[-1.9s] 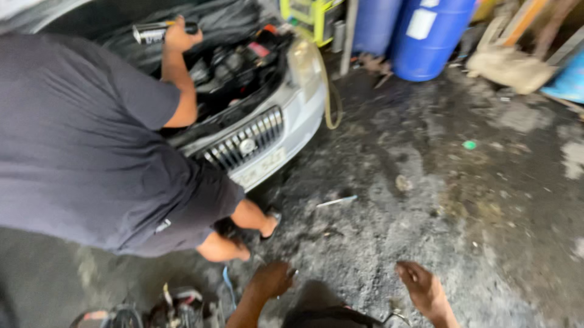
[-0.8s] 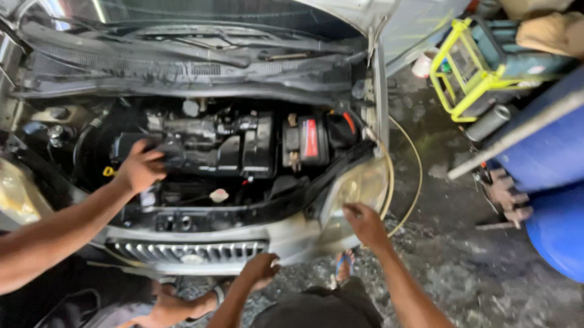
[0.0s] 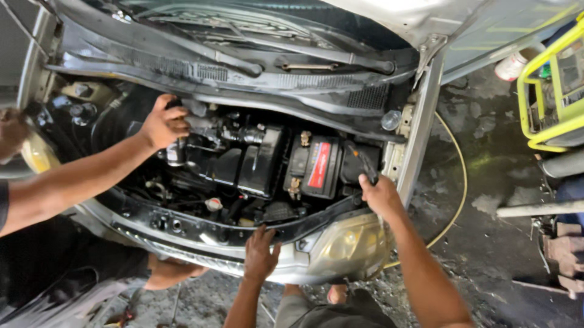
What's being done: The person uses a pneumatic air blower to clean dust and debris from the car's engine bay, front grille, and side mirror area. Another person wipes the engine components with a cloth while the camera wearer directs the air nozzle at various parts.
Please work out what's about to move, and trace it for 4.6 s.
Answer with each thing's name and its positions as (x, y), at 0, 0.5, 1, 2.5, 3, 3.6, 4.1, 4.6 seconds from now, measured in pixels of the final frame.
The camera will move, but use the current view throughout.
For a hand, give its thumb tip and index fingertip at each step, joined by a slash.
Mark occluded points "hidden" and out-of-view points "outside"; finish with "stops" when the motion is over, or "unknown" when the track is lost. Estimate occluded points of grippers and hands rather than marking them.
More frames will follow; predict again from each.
black air blow gun with yellow hose: (369, 169) (340, 153) (319, 155) (341, 234) (331, 227) (332, 224) (335, 238) (356, 245)
left hand: (280, 246)/(273, 232) (285, 253)/(278, 237) (284, 253)/(278, 237) (282, 230)/(276, 222) (290, 238)/(275, 224) stops
right hand: (361, 178)/(365, 189) (335, 162)/(344, 165) (315, 162)/(322, 164) (340, 246)/(348, 245) (330, 235)/(339, 233) (330, 233)/(339, 229) (333, 247)/(341, 244) (355, 252)/(361, 249)

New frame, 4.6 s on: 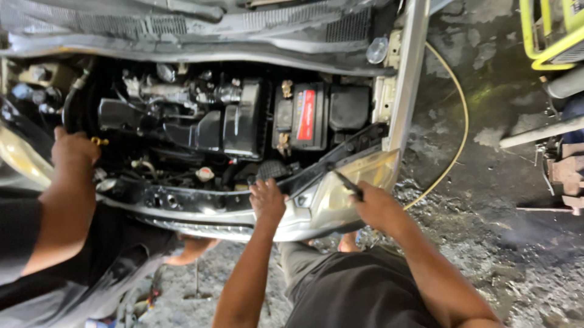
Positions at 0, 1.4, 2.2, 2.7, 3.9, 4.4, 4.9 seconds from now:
black air blow gun with yellow hose: (351, 188) (399, 157) (338, 107) (303, 97) (361, 162) (373, 189) (364, 217)
left hand: (286, 196)/(269, 183) (286, 197)/(270, 185) (287, 198)/(271, 185) (286, 196)/(271, 183) (282, 197)/(271, 184) (285, 197)/(271, 185) (313, 189)/(309, 167)
right hand: (350, 195)/(357, 192) (396, 165)/(401, 163) (335, 114)/(345, 113) (298, 102)/(307, 93) (356, 169)/(363, 165) (367, 199)/(376, 197) (361, 228)/(366, 222)

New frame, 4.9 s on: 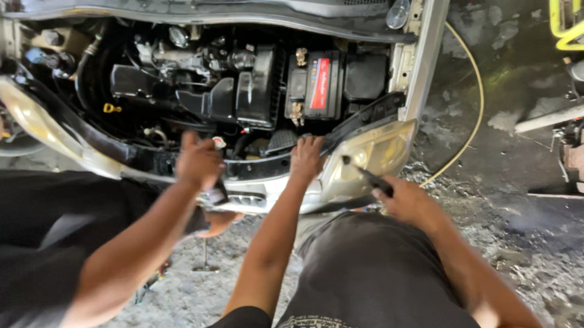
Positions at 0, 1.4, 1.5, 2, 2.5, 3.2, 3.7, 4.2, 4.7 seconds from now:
black air blow gun with yellow hose: (378, 183) (342, 162) (350, 152) (375, 129) (353, 103) (395, 114) (397, 108) (393, 80) (394, 76)
left hand: (326, 159)/(322, 137) (309, 177)/(298, 155) (309, 177)/(299, 157) (299, 214)/(289, 195) (293, 216)/(282, 201) (306, 209)/(297, 195) (319, 161)/(312, 143) (321, 171)/(312, 147) (322, 169)/(312, 150)
right hand: (375, 193)/(380, 189) (342, 171)/(349, 165) (351, 163)/(358, 159) (372, 142)/(381, 141) (348, 111)/(356, 108) (382, 121)/(387, 137) (385, 114)/(391, 135) (382, 88)/(392, 105) (383, 84)/(393, 101)

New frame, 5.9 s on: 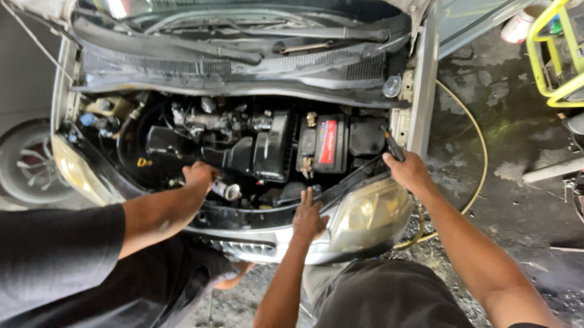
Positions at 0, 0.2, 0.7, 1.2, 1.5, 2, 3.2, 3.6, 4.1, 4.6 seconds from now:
black air blow gun with yellow hose: (395, 149) (371, 148) (322, 129) (275, 114) (243, 111) (239, 113) (410, 170) (478, 213) (467, 200) (494, 127)
left hand: (328, 219)/(321, 204) (328, 217)/(320, 203) (329, 216)/(320, 204) (327, 215)/(320, 205) (326, 215)/(319, 205) (326, 216)/(319, 205) (322, 217)/(317, 204) (323, 217)/(317, 204) (347, 213)/(342, 189) (364, 221)/(367, 193)
right hand: (385, 156)/(393, 165) (362, 154)/(369, 163) (315, 137)/(328, 151) (269, 121)/(283, 134) (238, 121)/(255, 134) (236, 121)/(254, 133) (399, 175)/(405, 187) (464, 213)/(470, 225) (459, 206)/(462, 217) (476, 139)/(481, 154)

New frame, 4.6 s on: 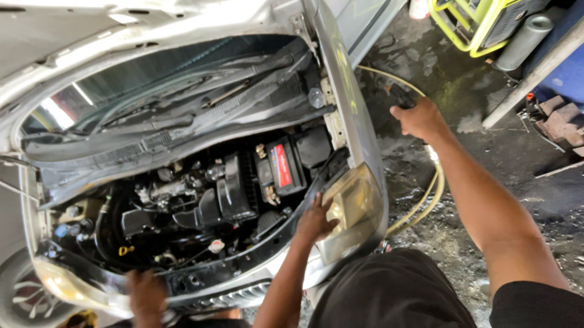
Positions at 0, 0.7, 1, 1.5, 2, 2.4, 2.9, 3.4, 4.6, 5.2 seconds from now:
black air blow gun with yellow hose: (402, 97) (419, 209) (421, 194) (424, 227) (380, 242) (360, 268) (358, 287) (447, 227) (421, 93) (395, 42)
left hand: (338, 222)/(331, 195) (343, 227)/(330, 195) (343, 226)/(330, 194) (345, 227)/(329, 196) (342, 261)/(327, 237) outside outside (367, 321)/(356, 307) (380, 183)/(362, 177) (368, 174)/(347, 166)
right hand: (393, 113)/(404, 124) (417, 215)/(428, 223) (415, 205)/(429, 216) (420, 236)/(433, 243) (381, 258)/(385, 254) (364, 281)/(365, 267) (362, 292)/(371, 282) (441, 240)/(453, 242) (420, 102)/(434, 106) (392, 55)/(412, 60)

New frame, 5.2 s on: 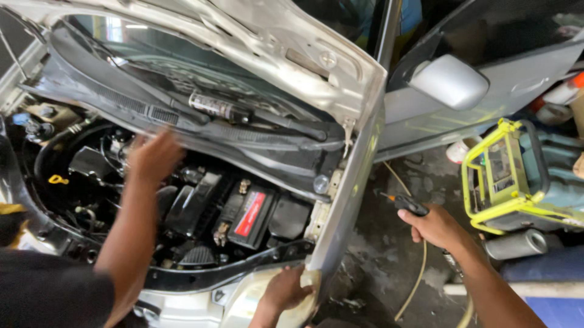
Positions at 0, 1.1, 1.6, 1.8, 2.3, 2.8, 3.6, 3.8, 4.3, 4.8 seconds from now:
black air blow gun with yellow hose: (412, 206) (404, 158) (410, 176) (418, 161) (417, 111) (415, 153) (520, 152) (547, 127) (552, 33) (477, 25)
left hand: (313, 291)/(302, 267) (312, 276)/(297, 259) (312, 277)/(298, 261) (310, 278)/(297, 262) (314, 275)/(298, 262) (312, 279)/(297, 265) (391, 179)/(388, 164) (399, 146)/(396, 134) (402, 117)/(396, 108) (405, 115)/(396, 105)
right hand: (402, 215)/(415, 230) (398, 167)/(408, 177) (400, 185)/(410, 195) (406, 169)/(414, 181) (407, 120)/(414, 132) (407, 160)/(416, 170) (503, 160)/(513, 174) (536, 136)/(553, 149) (548, 50)/(564, 57) (478, 41)/(492, 43)

